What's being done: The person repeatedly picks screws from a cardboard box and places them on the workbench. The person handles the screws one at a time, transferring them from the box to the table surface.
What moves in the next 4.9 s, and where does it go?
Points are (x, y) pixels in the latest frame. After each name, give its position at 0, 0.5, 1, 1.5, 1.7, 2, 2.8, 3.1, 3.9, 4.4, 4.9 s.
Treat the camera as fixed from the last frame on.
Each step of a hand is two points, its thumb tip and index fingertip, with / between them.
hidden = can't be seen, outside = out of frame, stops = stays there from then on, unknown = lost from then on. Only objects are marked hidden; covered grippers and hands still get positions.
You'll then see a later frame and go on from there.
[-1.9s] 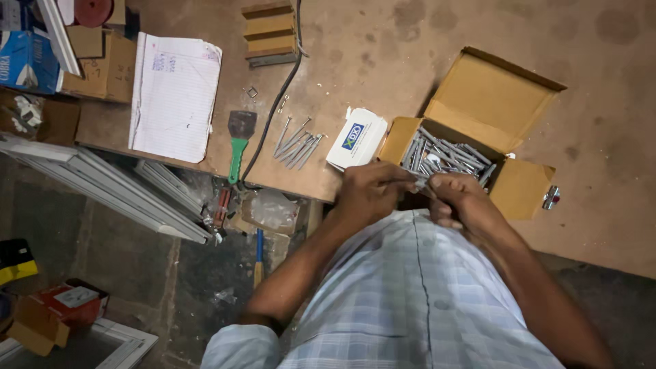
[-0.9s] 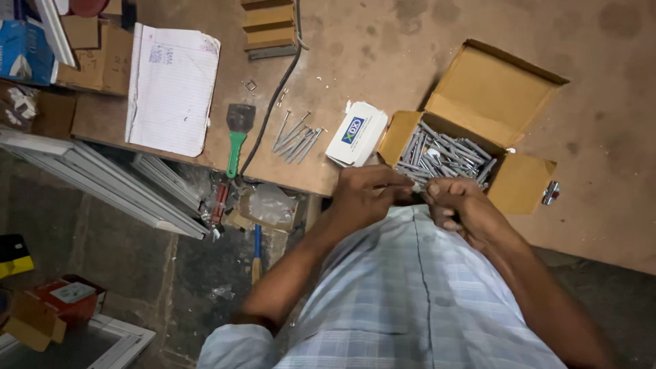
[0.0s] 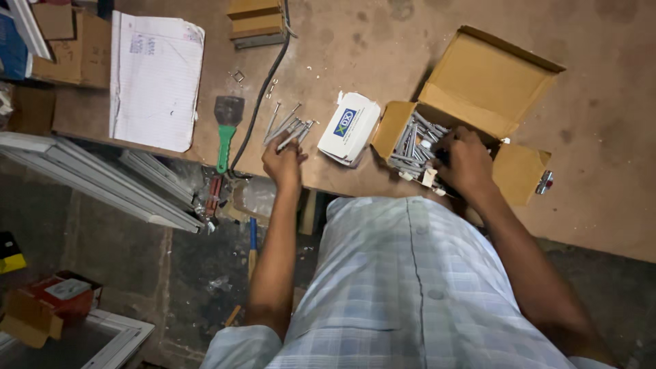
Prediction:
screw with grey wall plug: hidden hidden hidden (432, 145) (441, 148) (435, 153) (427, 138) (432, 142) (440, 159) (436, 155) (430, 162)
left hand: (296, 140)/(289, 132) (298, 142)/(280, 131) (279, 137)/(262, 122) (411, 144)/(407, 123) (422, 148)/(419, 132) (427, 156)/(423, 133) (396, 140)/(397, 134) (398, 141)/(400, 137) (415, 164)/(419, 161) (409, 159)/(413, 157) (402, 159)/(411, 152)
right hand: (434, 164)/(437, 149) (434, 167)/(441, 151) (433, 177)/(438, 156) (437, 152)/(442, 147) (443, 156)/(448, 149) (442, 163)/(442, 155) (485, 144)/(483, 134) (475, 149)/(473, 137) (453, 160)/(462, 133) (476, 151)/(468, 142) (457, 163)/(450, 165)

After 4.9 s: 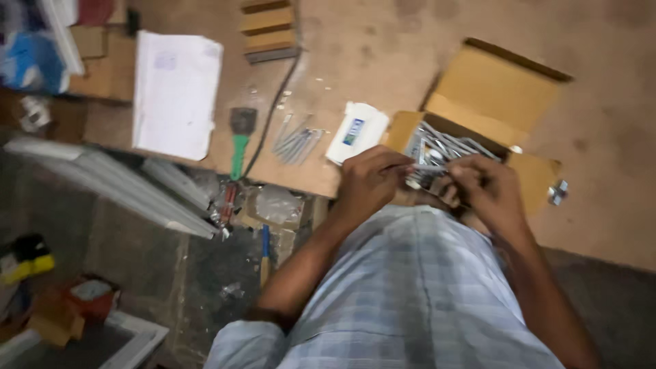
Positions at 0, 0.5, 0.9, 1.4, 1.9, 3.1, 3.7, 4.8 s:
screw with grey wall plug: (428, 168) (427, 169) (428, 177) (384, 152) (302, 138) (294, 132) hidden hidden
screw with grey wall plug: hidden hidden hidden hidden hidden hidden (475, 166) (448, 162)
left hand: (400, 165)/(409, 158) (398, 163)/(403, 158) (404, 169)/(405, 164) (348, 163)/(356, 153) (292, 147)/(292, 144) (293, 139)/(281, 127) (332, 136)/(327, 116) (409, 153)/(419, 147)
right hand: (456, 169)/(450, 171) (460, 177)/(456, 165) (458, 184)/(458, 185) (452, 161)/(451, 167) (448, 168)/(458, 152) (459, 176)/(467, 160) (488, 161)/(478, 166) (476, 169)/(479, 193)

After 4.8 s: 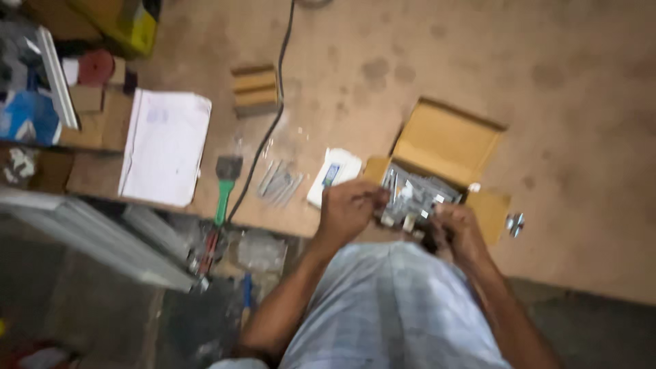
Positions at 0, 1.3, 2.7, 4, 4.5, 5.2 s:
screw with grey wall plug: (410, 203) (408, 215) (275, 191) hidden hidden hidden
long silver screw: hidden hidden hidden (434, 196) (481, 217) (500, 205)
left hand: (376, 195)/(383, 190) (385, 212)/(389, 207) (270, 196)/(271, 196) (379, 217)/(383, 212) (409, 217)/(407, 215) (408, 221)/(408, 216)
right hand: (436, 209)/(441, 231) (431, 218)/(431, 220) (434, 236)/(433, 225) (450, 204)/(451, 200) (505, 223)/(505, 229) (503, 218)/(501, 203)

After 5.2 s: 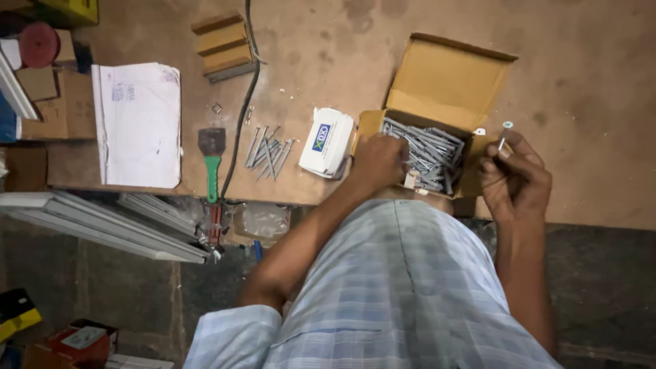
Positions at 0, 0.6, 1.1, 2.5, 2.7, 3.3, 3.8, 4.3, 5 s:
long silver screw: (503, 137) (486, 131) (474, 140) (439, 135) (429, 134) (418, 153) (404, 168) (394, 171) (253, 147)
grey plastic wall plug: hidden (399, 147) (396, 124) (412, 143) (409, 139) (396, 151) (389, 164) (383, 168) (248, 155)
left hand: (401, 165)/(400, 160) (406, 151)/(407, 137) (376, 133)/(380, 130) (384, 149)/(394, 143) (381, 141)/(391, 137) (371, 149)/(370, 138) (369, 161)/(368, 152) (347, 175)/(361, 171) (255, 164)/(255, 154)
right hand: (507, 152)/(505, 134) (487, 151)/(502, 103) (471, 155)/(488, 107) (453, 128)/(461, 120) (447, 136)/(452, 129) (435, 154)/(436, 143) (437, 162)/(435, 180) (423, 161)/(425, 177) (429, 153)/(435, 138)

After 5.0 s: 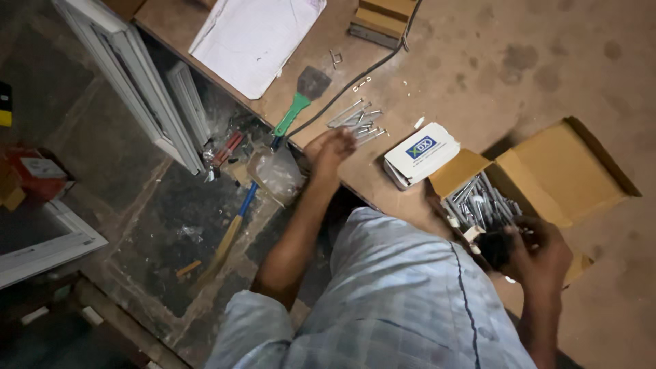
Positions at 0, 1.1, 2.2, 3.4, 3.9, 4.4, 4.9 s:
long silver screw: (355, 124) (358, 139) stops
grey plastic wall plug: (346, 128) (358, 149) stops
grey plastic wall plug: hidden hidden (502, 229) (476, 190) (478, 200) (470, 208) (490, 204)
left hand: (341, 139)/(346, 131) (328, 143)/(325, 140) (355, 134)/(356, 123) (480, 203)/(472, 206) (482, 207)/(482, 205) (452, 213)/(472, 203) (483, 210)/(488, 206)
right hand: (510, 228)/(521, 219) (474, 223)/(490, 214) (526, 229)/(530, 225) (496, 224)/(503, 218) (472, 232)/(483, 220) (476, 230)/(480, 218) (510, 235)/(516, 225)

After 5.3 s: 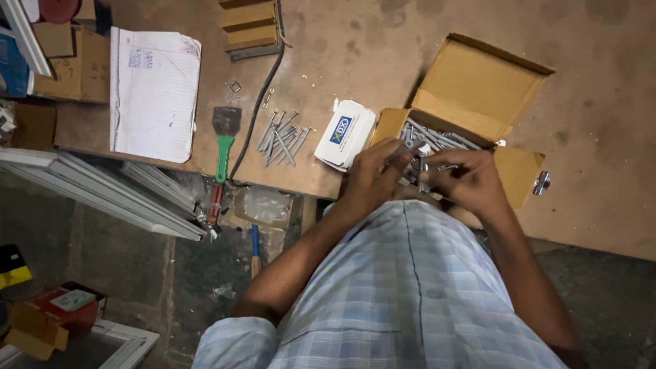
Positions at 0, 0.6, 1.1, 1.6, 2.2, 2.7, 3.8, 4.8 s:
grey plastic wall plug: (408, 146) (407, 145) (417, 162) (423, 167) (425, 180) (431, 178) (429, 187) (423, 173)
long silver screw: (423, 169) (418, 177) (447, 149) (443, 162) (438, 181) (456, 173) (450, 189) (445, 166)
left hand: (410, 156)/(410, 155) (405, 156)/(408, 144) (415, 174)/(412, 168) (415, 179)/(416, 171) (415, 194)/(418, 190) (421, 185)/(415, 185) (415, 199)/(412, 191) (418, 182)/(413, 191)
right hand: (425, 178)/(424, 167) (418, 177)/(414, 163) (462, 151)/(453, 134) (459, 164)/(442, 148) (447, 195)/(424, 153) (466, 176)/(461, 161) (462, 188)/(468, 191) (429, 187)/(431, 181)

